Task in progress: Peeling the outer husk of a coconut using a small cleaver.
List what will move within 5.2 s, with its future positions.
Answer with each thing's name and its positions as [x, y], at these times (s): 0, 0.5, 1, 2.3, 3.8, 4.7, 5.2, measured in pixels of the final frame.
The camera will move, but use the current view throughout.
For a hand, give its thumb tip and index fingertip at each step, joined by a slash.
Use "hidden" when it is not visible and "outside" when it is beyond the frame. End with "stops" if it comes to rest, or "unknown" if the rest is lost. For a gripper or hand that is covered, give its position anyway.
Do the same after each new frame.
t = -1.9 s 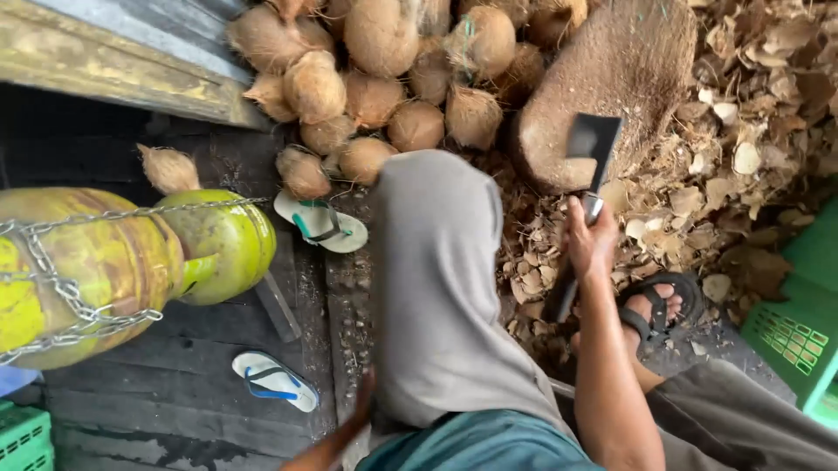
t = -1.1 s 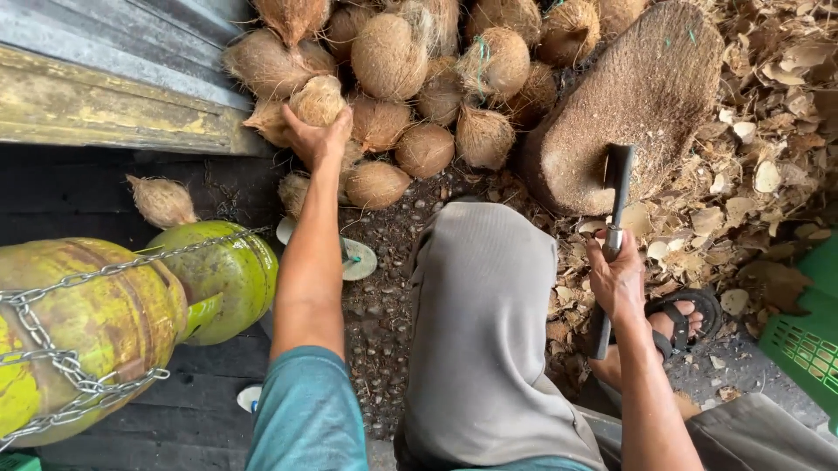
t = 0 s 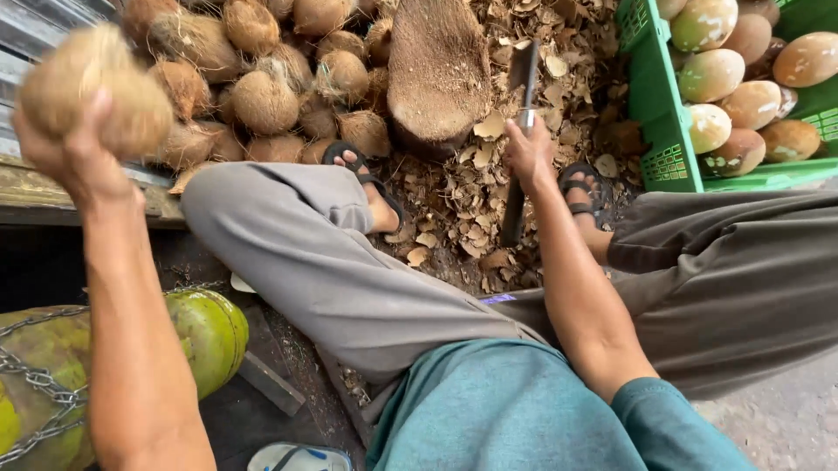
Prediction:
small cleaver with dark handle: [526, 120] [503, 109] [451, 148] [426, 166] [427, 167] [435, 171] [435, 174]
light brown fibrous coconut: [99, 99] [411, 62] [396, 101] [338, 127] [361, 125] [386, 122] [389, 129]
left hand: [101, 101]/[37, 77] [411, 49]/[368, 37] [381, 81]/[372, 93] [339, 105]/[334, 117] [350, 101]/[341, 115] [359, 107]/[357, 123] [365, 117]/[360, 124]
right hand: [508, 125]/[513, 128] [487, 107]/[492, 118] [436, 142]/[441, 157] [410, 170]/[424, 182] [403, 161]/[417, 177] [423, 178]/[425, 184] [418, 172]/[432, 183]

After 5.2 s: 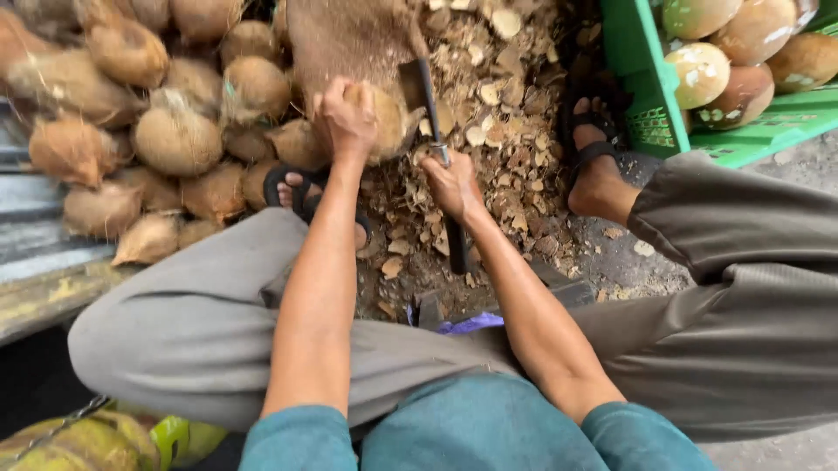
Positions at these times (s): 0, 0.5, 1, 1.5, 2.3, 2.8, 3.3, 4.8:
small cleaver with dark handle: [440, 153] [430, 164] [426, 145] [448, 133] [433, 170] [461, 125] [428, 166] [453, 135]
left hand: [363, 80]/[358, 87] [363, 94]/[348, 88] [334, 81]/[343, 88] [345, 76]/[353, 97] [362, 93]/[364, 98] [356, 108]/[346, 89] [347, 86]/[339, 72] [373, 81]/[374, 86]
right hand: [421, 150]/[435, 164] [414, 159]/[418, 173] [408, 149]/[428, 168] [422, 132]/[435, 158] [417, 171]/[426, 183] [440, 114]/[442, 136] [412, 164]/[431, 184] [430, 135]/[436, 152]

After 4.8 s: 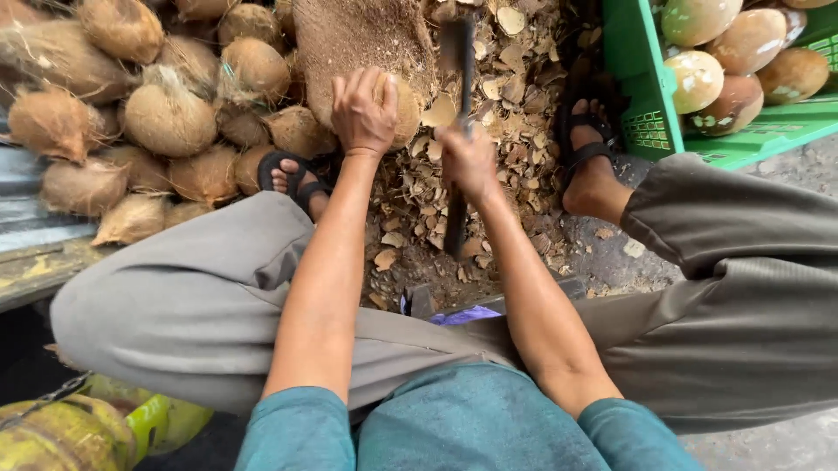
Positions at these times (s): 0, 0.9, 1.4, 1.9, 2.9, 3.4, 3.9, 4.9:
small cleaver with dark handle: [465, 128] [466, 100] [463, 131] [424, 143] [474, 106] [474, 106] [474, 106] [498, 107]
light brown fibrous coconut: [385, 109] [376, 104] [379, 121] [366, 106] [367, 117] [362, 115] [370, 113] [382, 118]
left hand: [385, 72]/[385, 76] [356, 77]/[365, 98] [362, 75]/[370, 92] [337, 75]/[350, 86] [332, 81]/[349, 92] [324, 79]/[345, 91] [332, 77]/[350, 91] [426, 122]/[400, 69]
right hand: [439, 129]/[445, 146] [434, 110]/[448, 142] [436, 122]/[442, 150] [415, 145]/[427, 168] [444, 162]/[446, 179] outside [407, 168]/[417, 188] [511, 148]/[514, 122]

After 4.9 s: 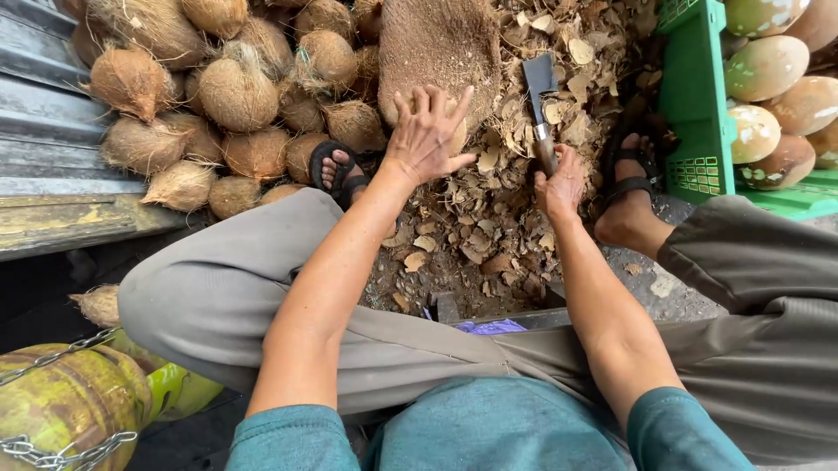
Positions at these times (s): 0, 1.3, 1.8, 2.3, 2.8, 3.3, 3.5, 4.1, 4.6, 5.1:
small cleaver with dark handle: [542, 133] [490, 162] [527, 130] [511, 155] [492, 153] [495, 147] [469, 166] [480, 166] [466, 167] [475, 159]
light brown fibrous coconut: [433, 124] [408, 125] [415, 119] [416, 131] [409, 121] [408, 129] [410, 124] [402, 125] stops
left hand: [475, 136]/[461, 81] [398, 78]/[400, 99] [405, 85]/[404, 104] [411, 86]/[405, 93] [384, 91]/[392, 112] [396, 90]/[398, 92] [398, 88]/[402, 91] [398, 87]/[389, 90] [382, 71]/[379, 104] [385, 73]/[380, 103]
right hand: [547, 175]/[556, 151] [472, 161]/[478, 177] [485, 143]/[485, 166] [488, 148]/[481, 165] [474, 149]/[480, 168] [467, 143]/[481, 168] [465, 167]/[472, 182] [459, 168]/[468, 177] [453, 156]/[465, 179] [446, 156]/[459, 180]

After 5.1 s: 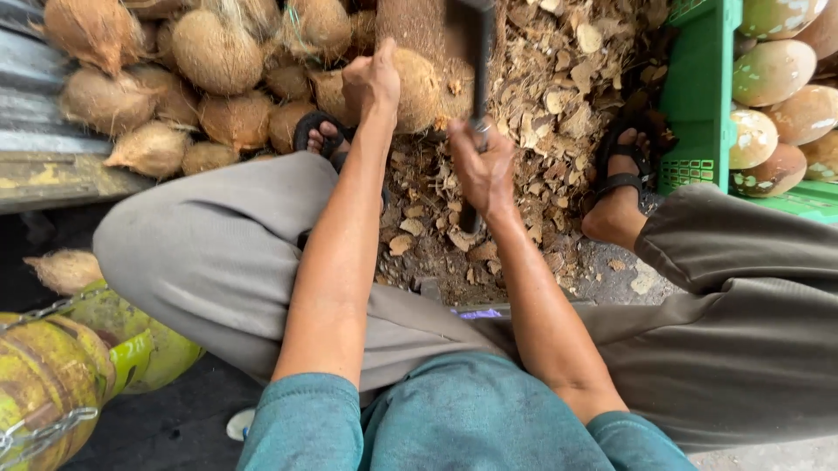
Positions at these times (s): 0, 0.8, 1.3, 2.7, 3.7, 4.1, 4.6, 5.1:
small cleaver with dark handle: [478, 127] [490, 112] [495, 135] [468, 149] [443, 148] [443, 148] [514, 111] [502, 127]
light brown fibrous coconut: [403, 90] [406, 79] [407, 97] [406, 102] [385, 99] [388, 95] [397, 89] [406, 91]
left hand: [387, 36]/[381, 68] [387, 34]/[384, 66] [390, 34]/[390, 70] [394, 43]/[391, 68] [395, 73]/[365, 73] [403, 70]/[359, 63] [387, 42]/[394, 66] [391, 39]/[400, 73]
right hand: [448, 123]/[461, 149] [453, 112]/[463, 139] [468, 116]/[469, 146] [455, 137]/[454, 156] [435, 136]/[446, 159] [428, 145]/[436, 167] [483, 107]/[489, 137] [471, 115]/[468, 143]

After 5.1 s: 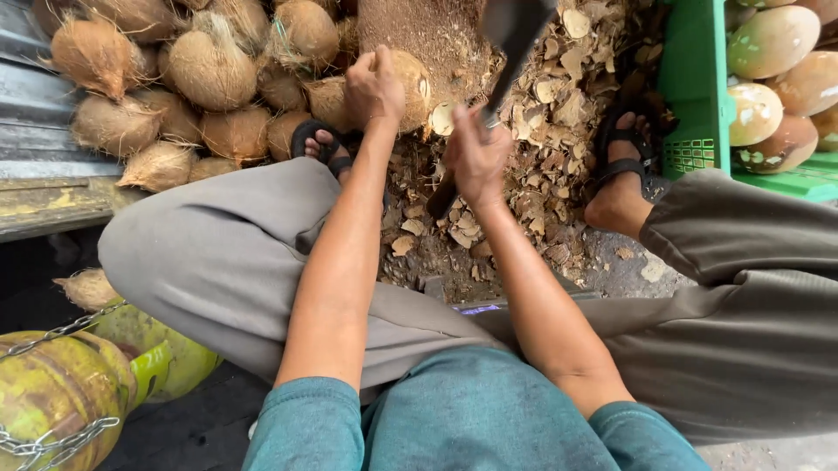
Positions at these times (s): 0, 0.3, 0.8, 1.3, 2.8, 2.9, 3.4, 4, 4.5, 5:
small cleaver with dark handle: [488, 118] [486, 100] [457, 127] [462, 120] [480, 109] [450, 133] [493, 101] [491, 109] [500, 99] [456, 129]
left hand: [376, 40]/[388, 73] [376, 44]/[392, 71] [375, 43]/[387, 74] [377, 53]/[381, 52] [381, 53]/[392, 68] [381, 52]/[389, 71] [400, 74]/[382, 53] [379, 58]/[395, 68] [387, 61]/[401, 77] [385, 57]/[399, 70]
right hand: [456, 108]/[455, 136] [444, 109]/[450, 140] [450, 116]/[451, 141] [444, 120]/[456, 143] [450, 105]/[454, 133] [444, 121]/[453, 144] [472, 97]/[476, 111] [454, 109]/[464, 136] [459, 106]/[463, 132] [450, 120]/[454, 143]

